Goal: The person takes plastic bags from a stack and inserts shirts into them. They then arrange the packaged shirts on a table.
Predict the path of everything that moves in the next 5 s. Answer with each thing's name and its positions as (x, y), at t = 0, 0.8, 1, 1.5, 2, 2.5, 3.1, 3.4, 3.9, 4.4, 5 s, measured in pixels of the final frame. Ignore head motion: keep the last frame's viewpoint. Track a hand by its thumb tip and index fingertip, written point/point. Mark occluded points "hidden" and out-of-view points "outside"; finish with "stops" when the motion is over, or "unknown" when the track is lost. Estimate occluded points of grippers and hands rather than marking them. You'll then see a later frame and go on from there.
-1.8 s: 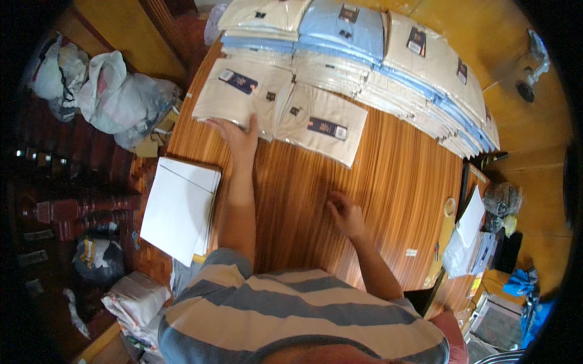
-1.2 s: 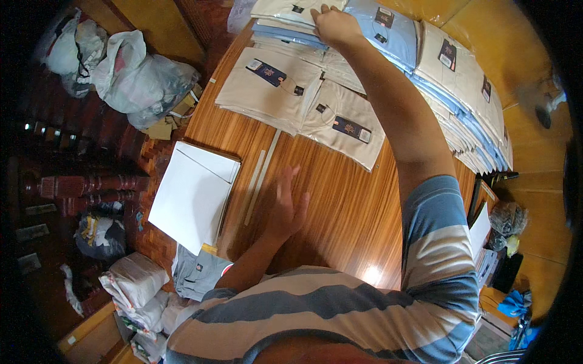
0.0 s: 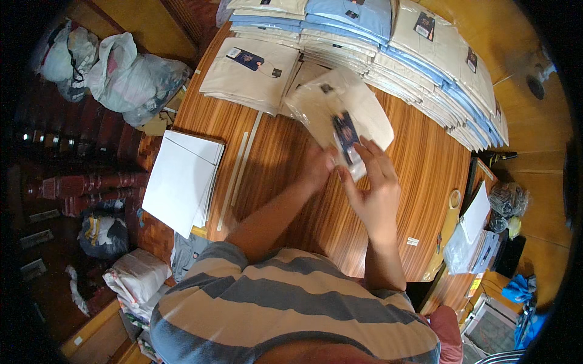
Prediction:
bagged cream shirt: (341, 120) (329, 93) (326, 96) stops
bagged cream shirt: (269, 5) (269, 5) (269, 5) outside (213, 77) (248, 72) stops
bagged cream shirt: hidden hidden hidden hidden outside outside outside (259, 13) (381, 182) (395, 133) (399, 124)
left hand: (337, 148)/(338, 130) (308, 113)/(315, 111) (292, 134)/(300, 135) (284, 183)/(305, 180) (185, 116)/(219, 85) (228, 87)/(229, 96) (241, 84)/(219, 95) (231, 112)/(221, 109) (342, 167)/(358, 171) (308, 191)/(306, 185) (292, 181)/(289, 178)
right hand: (348, 167)/(361, 145) (352, 136)/(357, 116) (352, 117)/(360, 99) (281, 8)/outside (256, 43)/(242, 37) (300, 72)/(288, 64) (290, 10)/outside (315, 14)/(312, 1) (427, 200)/(432, 189) (394, 167)/(407, 153) (401, 87)/(410, 75)

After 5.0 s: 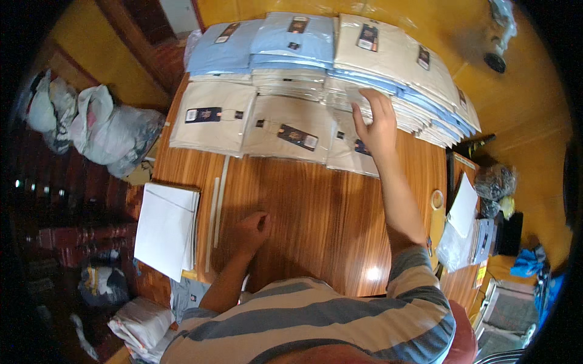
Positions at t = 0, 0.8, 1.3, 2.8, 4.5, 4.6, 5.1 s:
bagged light blue shirt: (294, 36) (294, 36) (279, 54) (361, 142) stops
bagged cream shirt: (370, 45) (370, 45) (370, 45) (370, 45) (406, 161) stops
roll of clear tape: (436, 199) (436, 199) (436, 199) (436, 199) hidden hidden (423, 205)
left hand: (267, 217)/(265, 215) (272, 220)/(269, 220) (255, 216)/(258, 208) (296, 161)/(299, 161) (346, 238)/(350, 232) (344, 239)/(347, 235) (347, 226)/(347, 223)
right hand: (352, 107)/(358, 93) (288, 87)/(283, 89) (287, 77)/(277, 86) (384, 134)/(396, 126) (425, 164)/(431, 162) (423, 165)/(428, 163) (416, 217)/(421, 212)

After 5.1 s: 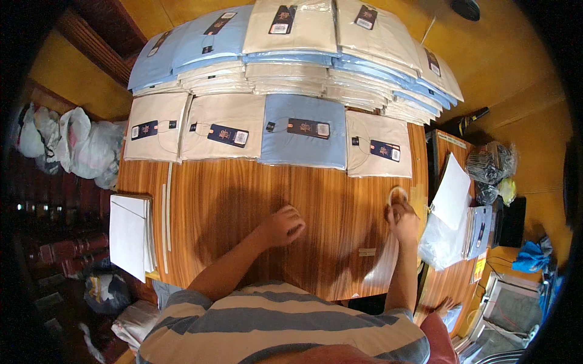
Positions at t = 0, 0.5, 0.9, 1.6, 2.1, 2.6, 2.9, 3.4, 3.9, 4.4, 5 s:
bagged cream shirt: (290, 27) (290, 27) (296, 22) (214, 245) (140, 133) (147, 127) (139, 128) (128, 132) stops
roll of clear tape: (398, 197) (387, 214) stops
left hand: (300, 225)/(300, 221) (295, 213)/(294, 207) (302, 216)/(300, 206) (165, 230)/(189, 208) (130, 123)/(132, 109) (145, 115)/(152, 122) (149, 114)/(156, 120) (147, 118)/(148, 103) (146, 119)/(148, 105) (147, 120)/(147, 106) (160, 112)/(163, 98)
right hand: (390, 211)/(397, 204) (370, 165)/(377, 148) (317, 51)/(314, 30) (278, 222)/(270, 211) (180, 113)/(193, 105) (180, 109)/(197, 106) (160, 116)/(165, 92) (149, 127)/(151, 106) (150, 128)/(153, 107) (151, 128)/(154, 108) (160, 122)/(164, 106)

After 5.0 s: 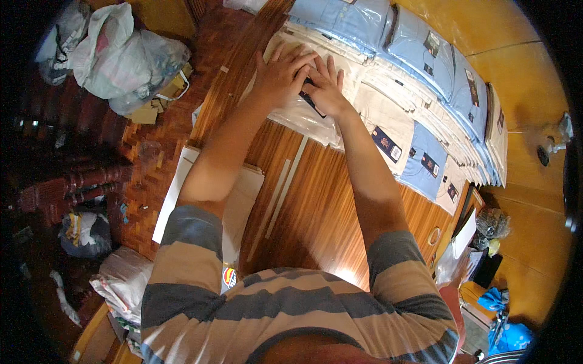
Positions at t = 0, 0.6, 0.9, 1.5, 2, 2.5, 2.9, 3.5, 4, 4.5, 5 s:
bagged cream shirt: (303, 89) (303, 89) (303, 89) (303, 89) (295, 87) (316, 99) (306, 89) stops
bagged cream shirt: (496, 125) (496, 125) (496, 125) (496, 125) (496, 125) (496, 125) (496, 125) (493, 122) (439, 198) (378, 221) (363, 248)
left hand: (302, 68)/(310, 53) (299, 74)/(304, 58) (298, 73)/(305, 58) (297, 73)/(303, 58) (258, 68)/(251, 63) (273, 112)/(272, 61) (273, 122)/(254, 74) (316, 234)/(311, 213) (346, 221)/(360, 215) (351, 232)/(350, 225) (346, 257)/(345, 247)
right hand: (297, 81)/(303, 62) (305, 78)/(314, 60) (304, 79)/(314, 61) (304, 79)/(313, 61) (326, 118)/(345, 100) (332, 152)/(344, 144) (365, 176)/(367, 170) (482, 147)/(499, 140) (430, 234)/(437, 226) (393, 250)/(401, 239) (382, 262)/(378, 249)

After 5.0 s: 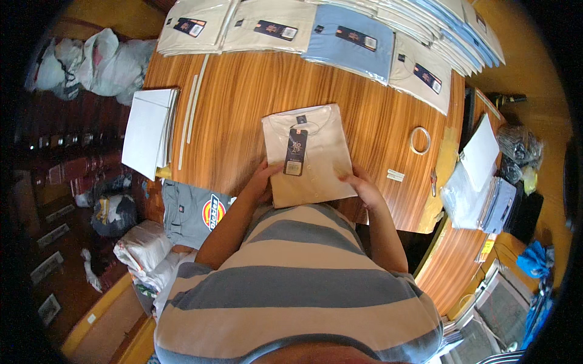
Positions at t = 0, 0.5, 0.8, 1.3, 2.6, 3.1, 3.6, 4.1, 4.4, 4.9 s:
bagged cream shirt: (308, 155) (382, 123) (429, 80) (421, 67) stops
bagged cream shirt: hidden hidden hidden outside (280, 136) (235, 113) (150, 46) (198, 17) (209, 18) (197, 13)
left hand: (282, 163)/(288, 157) (314, 167)/(325, 155) (314, 156)/(320, 145) (302, 147)/(304, 139) (250, 139)/(246, 134) (218, 150)/(216, 137) (172, 73)/(168, 59) (188, 37)/(196, 43) (174, 19)/(177, 21) (155, 30)/(153, 28)
right hand: (340, 173)/(339, 161) (420, 148)/(422, 135) (442, 90)/(455, 79) (414, 72)/(428, 52) (328, 144)/(334, 134) (279, 109)/(285, 102) (138, 22)/(125, 14) (232, 16)/outside (225, 15)/(248, 6) (254, 55)/(273, 41)

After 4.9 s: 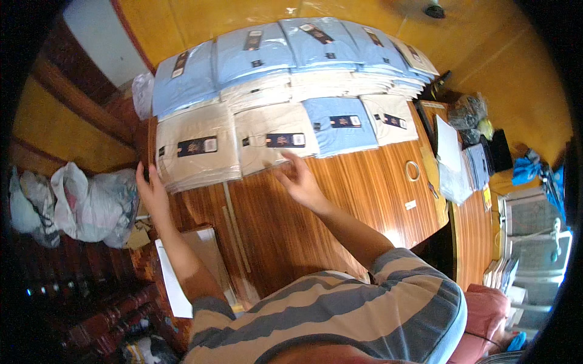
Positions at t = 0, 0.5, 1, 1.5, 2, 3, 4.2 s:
bagged cream shirt: (414, 56) (414, 56) (407, 57) (429, 118) (344, 213) (204, 137) (208, 135)
left hand: (154, 168)/(144, 164) (317, 229)/(304, 212) (312, 228)/(301, 211) (345, 209)/(342, 196) (316, 227)/(311, 222) (176, 149)/(163, 141) (186, 92)/(183, 97)
right hand: (277, 173)/(284, 153) (416, 122)/(410, 122) (417, 65)/(414, 69) (419, 130)/(411, 130) (376, 205)/(380, 197) (281, 165)/(283, 169) (313, 212)/(316, 209)

